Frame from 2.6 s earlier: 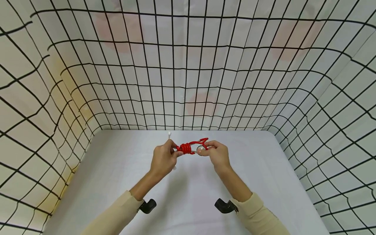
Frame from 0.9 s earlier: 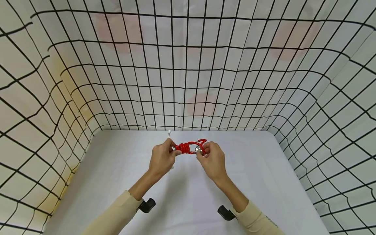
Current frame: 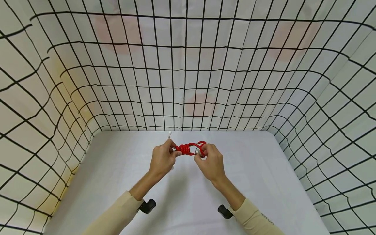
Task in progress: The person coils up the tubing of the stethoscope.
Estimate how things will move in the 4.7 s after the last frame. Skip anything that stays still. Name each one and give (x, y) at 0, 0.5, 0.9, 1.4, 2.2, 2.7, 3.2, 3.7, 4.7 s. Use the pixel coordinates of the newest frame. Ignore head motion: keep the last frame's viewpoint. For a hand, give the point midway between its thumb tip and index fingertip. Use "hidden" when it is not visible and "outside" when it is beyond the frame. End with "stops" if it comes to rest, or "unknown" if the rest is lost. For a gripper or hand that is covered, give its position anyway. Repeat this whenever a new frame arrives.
red stethoscope: (186, 149) (187, 149) (188, 148) (187, 147) (190, 151) (188, 150) (188, 150) (189, 150) (186, 161)
left hand: (182, 150) (184, 149) (185, 149) (183, 149) (186, 151) (184, 151) (183, 150) (183, 147) (177, 157)
right hand: (203, 152) (204, 150) (205, 148) (208, 144) (211, 151) (211, 149) (211, 149) (211, 149) (205, 156)

